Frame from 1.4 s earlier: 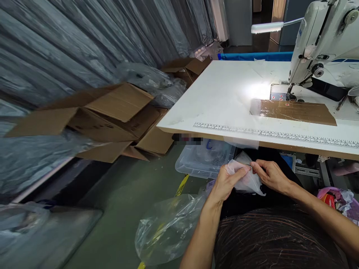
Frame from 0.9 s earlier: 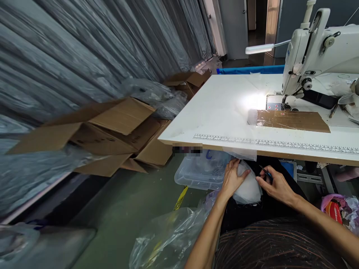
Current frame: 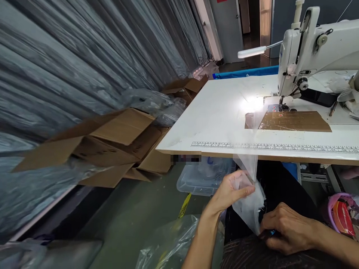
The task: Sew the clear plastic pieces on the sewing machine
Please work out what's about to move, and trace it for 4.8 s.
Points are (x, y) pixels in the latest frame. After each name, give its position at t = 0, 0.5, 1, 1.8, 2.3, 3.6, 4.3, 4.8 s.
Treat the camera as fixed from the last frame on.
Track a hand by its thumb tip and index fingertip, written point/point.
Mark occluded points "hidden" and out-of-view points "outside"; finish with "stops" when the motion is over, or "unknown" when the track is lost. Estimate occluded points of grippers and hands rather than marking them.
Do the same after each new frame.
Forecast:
translucent chain of plastic pieces: (248, 187) (245, 180) (244, 188) (247, 169) (251, 184) (248, 184) (252, 166) (247, 182)
small blue thread snips: (270, 233) hidden hidden (267, 168) (270, 225) hidden (276, 187) (265, 202)
left hand: (256, 189)/(253, 177) (252, 190)/(251, 192) (253, 190)/(249, 194) (244, 168)/(245, 163) (253, 190)/(252, 171) (253, 190)/(252, 192) (251, 170)/(248, 169) (255, 240)/(266, 244)
right hand: (269, 239)/(259, 240) (252, 183)/(261, 197) (252, 187)/(262, 199) (251, 169)/(251, 170) (264, 231)/(260, 238) (254, 189)/(258, 194) (263, 183)/(266, 187) (251, 206)/(255, 211)

